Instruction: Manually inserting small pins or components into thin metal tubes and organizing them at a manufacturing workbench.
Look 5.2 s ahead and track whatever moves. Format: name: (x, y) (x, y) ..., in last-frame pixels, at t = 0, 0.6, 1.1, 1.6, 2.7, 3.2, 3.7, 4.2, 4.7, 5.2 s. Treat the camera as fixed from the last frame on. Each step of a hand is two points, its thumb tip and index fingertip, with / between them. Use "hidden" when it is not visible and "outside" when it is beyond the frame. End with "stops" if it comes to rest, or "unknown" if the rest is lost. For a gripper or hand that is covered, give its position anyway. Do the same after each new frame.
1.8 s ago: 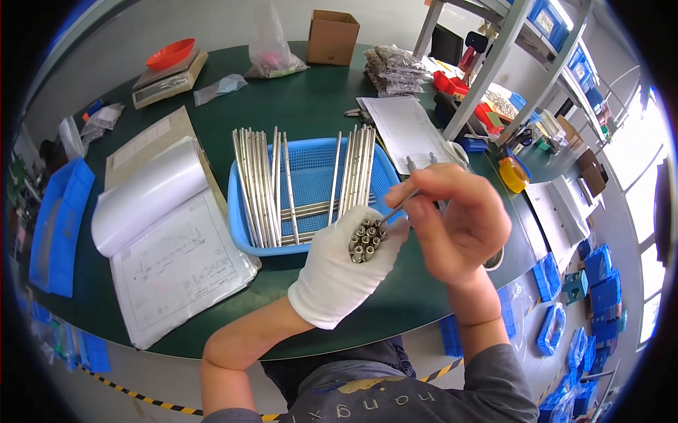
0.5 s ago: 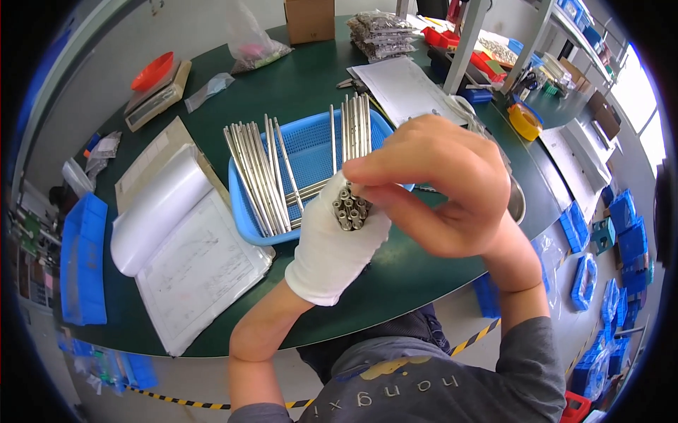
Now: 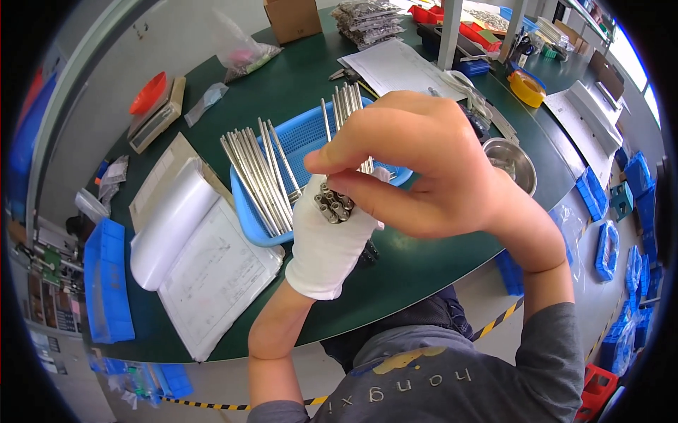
bundle of thin metal tubes: (335, 205) (343, 199) (356, 201) (360, 200) (360, 201) (363, 201) (362, 208) (360, 203) (356, 208) (364, 208)
small metal pin: (330, 176) (335, 172) (336, 165) (343, 174) (328, 176) (346, 184) (341, 186) (335, 187) hidden hidden
left hand: (382, 192)/(367, 169) (386, 190)/(373, 173) (391, 197)/(380, 178) (393, 195)/(381, 176) (394, 194)/(379, 169) (395, 191)/(381, 179) (390, 195)/(376, 174) (392, 193)/(379, 164) (390, 193)/(382, 168) (389, 194)/(378, 177)
right hand: (355, 170)/(326, 164) (351, 150)/(324, 137) (358, 149)/(329, 131) (365, 161)/(338, 148) (366, 164)/(343, 150) (377, 172)/(363, 167) (354, 182)/(337, 174) (361, 183)/(342, 172) (360, 197)/(335, 189) (348, 187)/(325, 180)

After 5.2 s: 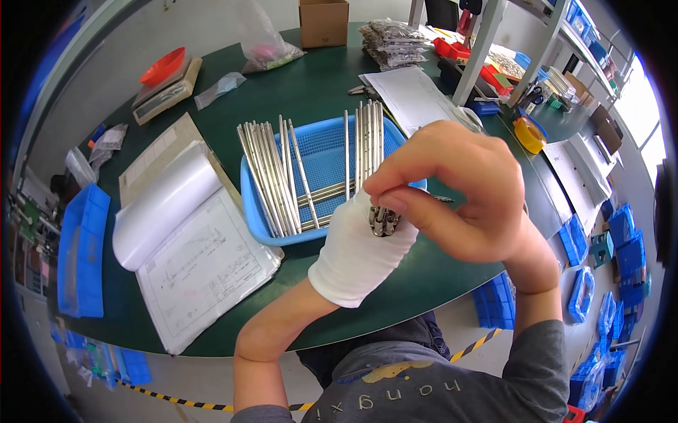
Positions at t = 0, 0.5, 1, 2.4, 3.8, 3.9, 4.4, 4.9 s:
bundle of thin metal tubes: (383, 221) (385, 223) (394, 221) (286, 246) (386, 228) (388, 231) (389, 230) (382, 226)
small metal pin: hidden hidden hidden hidden (435, 188) (413, 199) (399, 213) (406, 214)
left hand: (409, 211)/(402, 194) (426, 207)/(413, 195) (417, 211)/(410, 188) (320, 263)/(312, 264) (430, 224)/(403, 236) (432, 227)/(406, 235) (430, 229)/(412, 227) (424, 228)/(407, 230)
right hand: (395, 197)/(381, 186) (392, 204)/(380, 194) (400, 193)/(391, 181) (335, 282)/(341, 260) (444, 189)/(434, 171) (430, 194)/(419, 173) (415, 205)/(396, 190) (420, 193)/(415, 178)

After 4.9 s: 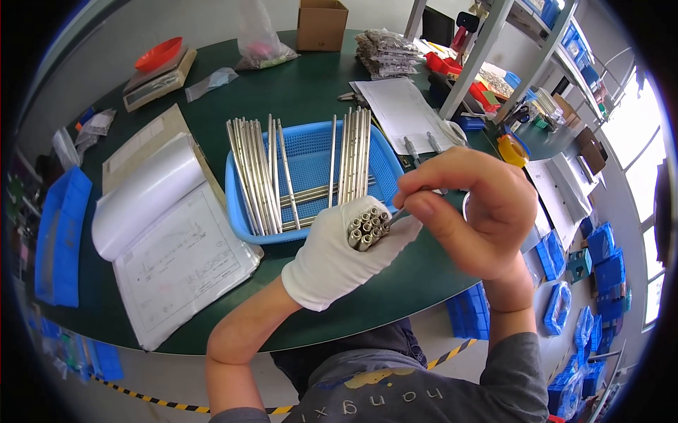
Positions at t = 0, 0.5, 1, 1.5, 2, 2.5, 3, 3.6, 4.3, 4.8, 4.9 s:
small metal pin: (397, 216) (387, 220) (391, 207) (394, 200) (390, 193) (388, 193) (380, 192) (377, 192) (385, 191) stops
left hand: (410, 233)/(392, 235) (406, 231)/(388, 230) (409, 227)/(385, 230) (406, 230)/(390, 221) (407, 224)/(389, 225) (410, 224)/(388, 226) (413, 224)/(389, 229) (411, 229)/(393, 223) (409, 224)/(397, 217) (407, 228)/(394, 215) (406, 226)/(391, 216)
right hand: (412, 196)/(409, 182) (398, 215)/(397, 204) (407, 200)/(401, 199) (399, 208)/(397, 205) (395, 194)/(395, 185) (395, 196)/(394, 191) (394, 183)/(392, 180) (390, 179)/(387, 177) (389, 191)/(389, 190) (387, 200)/(389, 196) (389, 200)/(390, 197)

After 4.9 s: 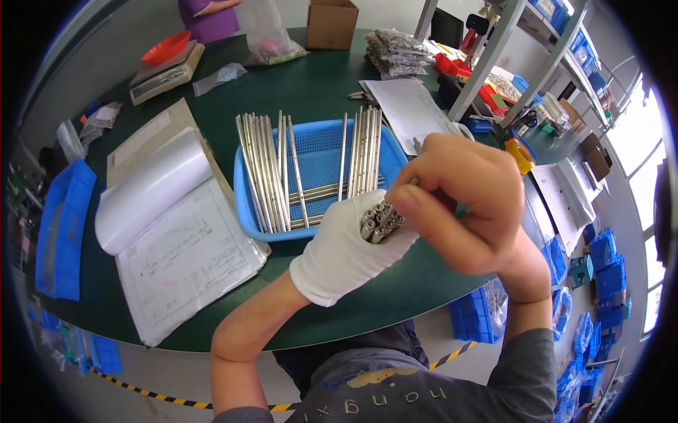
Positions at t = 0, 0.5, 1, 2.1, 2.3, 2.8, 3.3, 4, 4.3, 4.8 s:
bundle of thin metal tubes: (380, 222) (383, 228) (379, 217) (387, 221) (382, 226) (378, 218) (480, 110) (328, 167) stops
bundle of thin metal tubes: (262, 173) (262, 173) (262, 173) (262, 173) (262, 173) (262, 173) (262, 173) (262, 173) (322, 162) (299, 167)
small metal pin: (403, 196) (406, 210) (389, 207) (381, 199) (404, 186) (462, 152) (529, 137) (522, 132) (504, 125) (515, 126)
left hand: (419, 227)/(403, 217) (418, 233)/(403, 224) (412, 225)/(403, 213) (426, 227)/(407, 222) (419, 230)/(407, 220) (402, 221)/(388, 231) (375, 64)/(362, 129) (335, 130)/(306, 154) (281, 154)/(252, 133) (254, 151)/(241, 141)
right hand: (407, 201)/(408, 197) (407, 220)/(408, 214) (396, 218)/(405, 208) (396, 178)/(407, 179) (387, 195)/(392, 192) (476, 127)/(478, 128) (554, 128)/(536, 126) (543, 123)/(527, 117) (526, 113)/(511, 109) (537, 117)/(522, 109)

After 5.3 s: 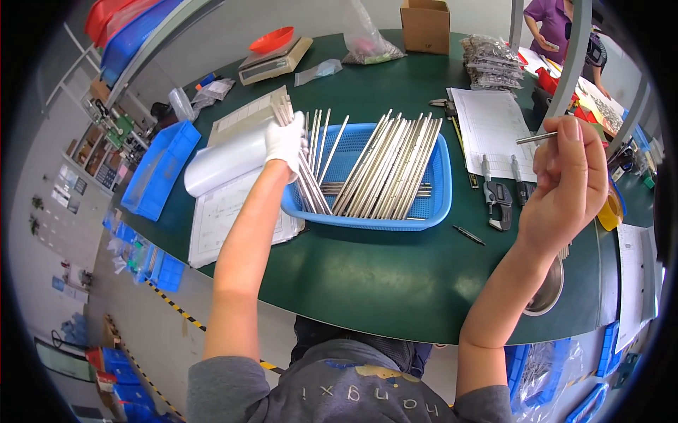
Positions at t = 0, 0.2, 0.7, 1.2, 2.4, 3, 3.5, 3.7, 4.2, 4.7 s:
bundle of thin metal tubes: (298, 159) (269, 144) (305, 205) (328, 209) (359, 215) (357, 213) (359, 216) stops
small metal pin: (537, 137) (513, 128) (409, 168) (372, 199) (371, 196) (363, 189) (362, 195) (360, 194) (358, 190) (350, 195)
left hand: (303, 115)/(298, 123) (269, 92)/(261, 107) (386, 203)/(364, 211) (405, 224)/(380, 221) (411, 231)/(396, 219) (411, 228)/(388, 226) (412, 232)/(393, 228) (411, 232)/(395, 226) (412, 232)/(395, 224) (411, 232)/(398, 221)
right hand: (571, 119)/(552, 117) (544, 106)/(528, 109) (423, 149)/(428, 153) (390, 181)/(390, 184) (368, 197)/(371, 195) (378, 174)/(380, 176) (376, 181)/(379, 184) (375, 176)/(383, 180) (370, 173)/(377, 177) (360, 177)/(368, 177)

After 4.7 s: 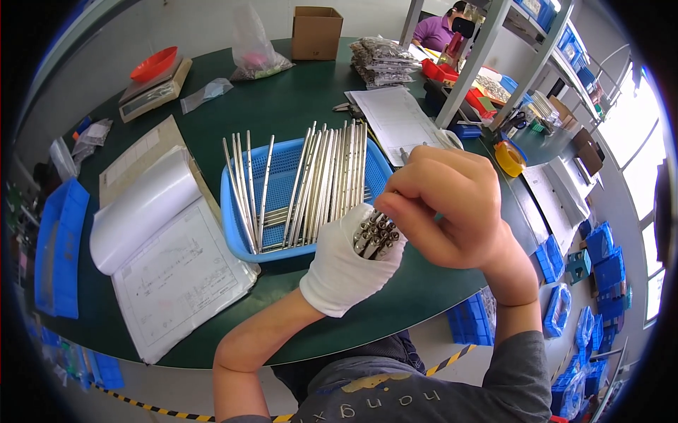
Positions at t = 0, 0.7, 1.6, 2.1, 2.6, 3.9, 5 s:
bundle of thin metal tubes: (375, 236) (374, 236) (373, 234) (372, 232) (373, 234) (387, 235) (397, 229)
small metal pin: (381, 217) (389, 220) (399, 230) (394, 230) (397, 210) (383, 221) (393, 232)
right hand: (387, 196)/(400, 195) (400, 200)/(414, 201) (413, 211)/(421, 211) (406, 216)/(414, 216) (393, 216)/(404, 214) (390, 204)/(401, 203) (401, 212)/(414, 210)

